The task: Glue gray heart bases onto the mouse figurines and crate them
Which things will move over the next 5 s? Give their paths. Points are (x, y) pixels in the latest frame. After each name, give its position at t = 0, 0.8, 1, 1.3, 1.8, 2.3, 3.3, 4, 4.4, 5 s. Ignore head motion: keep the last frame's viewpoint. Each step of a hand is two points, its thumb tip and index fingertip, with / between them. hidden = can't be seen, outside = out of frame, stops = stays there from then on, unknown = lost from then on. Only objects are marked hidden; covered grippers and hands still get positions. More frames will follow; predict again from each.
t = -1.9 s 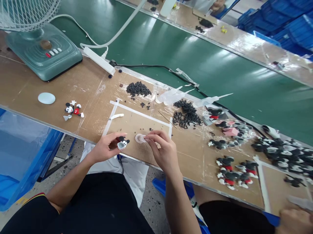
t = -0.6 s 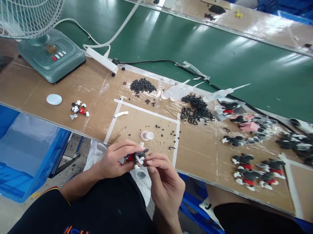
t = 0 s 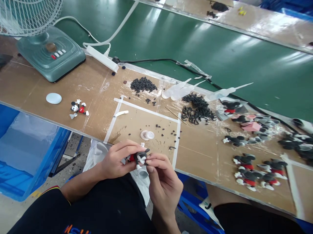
Mickey Mouse figurine with red shorts: (137, 157) (139, 160) (139, 159) (139, 160) (138, 167) (134, 164) (134, 166) (117, 146) (92, 122) (93, 119)
left hand: (141, 161)/(148, 150) (143, 166)/(149, 153) (140, 162)/(150, 152) (139, 162)/(149, 155) (139, 169)/(148, 162) (135, 165)/(144, 159) (135, 168)/(143, 163) (120, 149)/(123, 139) (97, 123)/(89, 110) (83, 119)/(72, 104)
right hand: (147, 164)/(146, 164) (148, 167)/(145, 167) (147, 167)/(147, 167) (146, 167)/(145, 167) (143, 175)/(143, 176) (141, 171)/(141, 173) (140, 174)/(144, 182) (144, 172)/(142, 168) (156, 166)/(154, 164) (167, 158)/(163, 157)

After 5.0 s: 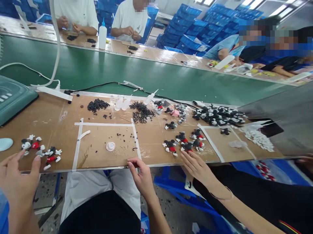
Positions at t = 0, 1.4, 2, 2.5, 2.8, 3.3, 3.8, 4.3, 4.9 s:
Mickey Mouse figurine with red shorts: (171, 147) (168, 152) (121, 178) (110, 176) (103, 170) (99, 162) (96, 164) (95, 166) (95, 167)
left hand: (42, 157)/(25, 145) (54, 168)/(55, 164) (116, 186)/(116, 163) (110, 178)/(111, 167) (103, 173)/(102, 161) (100, 165)/(102, 158) (100, 167)/(101, 161) (100, 171)/(100, 163) (101, 171)/(101, 163)
right hand: (129, 162)/(128, 163) (178, 150)/(167, 148) (132, 169)/(121, 172) (121, 169)/(110, 173) (123, 171)/(113, 171) (121, 155)/(121, 153) (137, 146)/(138, 145) (113, 119)/(112, 119) (109, 116)/(110, 118)

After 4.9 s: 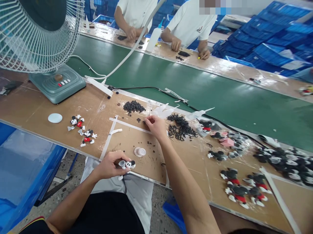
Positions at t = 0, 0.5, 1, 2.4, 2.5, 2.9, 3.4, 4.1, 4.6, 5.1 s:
tiny black plastic piece: (144, 122) (160, 146) (154, 167) (158, 163) (156, 160) (143, 151) (142, 152) (142, 152) (137, 176) (133, 176)
left hand: (129, 171)/(129, 162) (130, 170)/(130, 162) (130, 169)/(131, 162) (130, 170)/(131, 163) (130, 170)/(131, 162) (130, 170)/(131, 162) (130, 170)/(132, 163) (130, 170)/(131, 163) (128, 169)/(129, 161) (126, 173)/(131, 170)
right hand: (145, 119)/(145, 121) (162, 146)/(161, 149) (154, 168)/(156, 172) (160, 166)/(160, 167) (158, 162)/(157, 163) (147, 152)/(144, 154) (148, 153)/(143, 154) (146, 153)/(144, 153) (140, 180)/(141, 181) (134, 181)/(135, 182)

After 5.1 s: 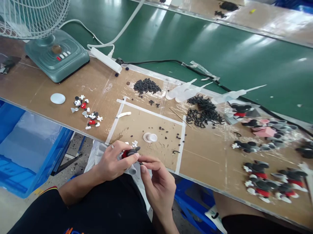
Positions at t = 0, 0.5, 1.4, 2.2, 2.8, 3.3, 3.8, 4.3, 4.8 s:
Mickey Mouse figurine with red shorts: (131, 153) (131, 153) (130, 153) (133, 159) (135, 161) (137, 163) (137, 163) (140, 168) (140, 168)
left hand: (132, 159)/(138, 156) (133, 159)/(138, 155) (132, 158)/(138, 156) (135, 160)/(141, 153) (134, 160)/(141, 155) (137, 162)/(142, 155) (137, 161)/(143, 156) (140, 166)/(147, 161) (139, 163)/(146, 160)
right hand: (141, 167)/(142, 169) (139, 165)/(139, 166) (137, 163)/(135, 165) (138, 165)/(137, 170) (141, 166)/(140, 167) (142, 168)/(142, 169) (143, 169)/(142, 170) (145, 174)/(147, 173) (145, 173)/(142, 174)

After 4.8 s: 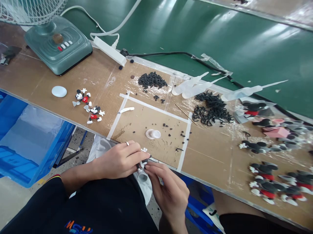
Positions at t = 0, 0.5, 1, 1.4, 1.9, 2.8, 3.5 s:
Mickey Mouse figurine with red shorts: (142, 164) (143, 165) (142, 165) (142, 164) (141, 162) (142, 168) (126, 151)
left hand: (141, 159)/(149, 156) (145, 163)/(152, 158) (139, 160)/(150, 160) (141, 160)/(150, 159) (140, 158)/(147, 157) (146, 168)/(150, 163) (133, 160)/(134, 142)
right hand: (147, 169)/(144, 170) (147, 170)/(147, 171) (146, 172)/(142, 172) (146, 170)/(146, 170) (145, 168)/(142, 168) (149, 176)/(147, 176) (153, 176)/(151, 171)

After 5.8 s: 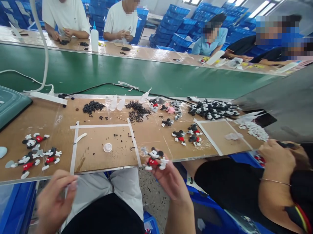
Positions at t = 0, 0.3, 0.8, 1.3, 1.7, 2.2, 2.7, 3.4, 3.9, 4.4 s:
Mickey Mouse figurine with red shorts: (155, 160) (115, 180) (99, 178) (86, 169) (85, 169) (86, 167) (92, 167) stops
tiny black plastic piece: hidden hidden hidden hidden (99, 121) (110, 121) (123, 153) (123, 155) stops
left hand: (70, 186)/(73, 181) (108, 187)/(108, 167) (101, 180)/(101, 175) (97, 169)/(99, 167) (96, 171)/(99, 168) (96, 169)/(99, 166) (98, 171)/(99, 163) stops
right hand: (169, 160)/(153, 150) (129, 173)/(115, 168) (113, 174)/(104, 172) (114, 125)/(114, 124) (102, 121)/(100, 121) (111, 123)/(110, 123) (124, 153)/(124, 153) (127, 158)/(123, 157) stops

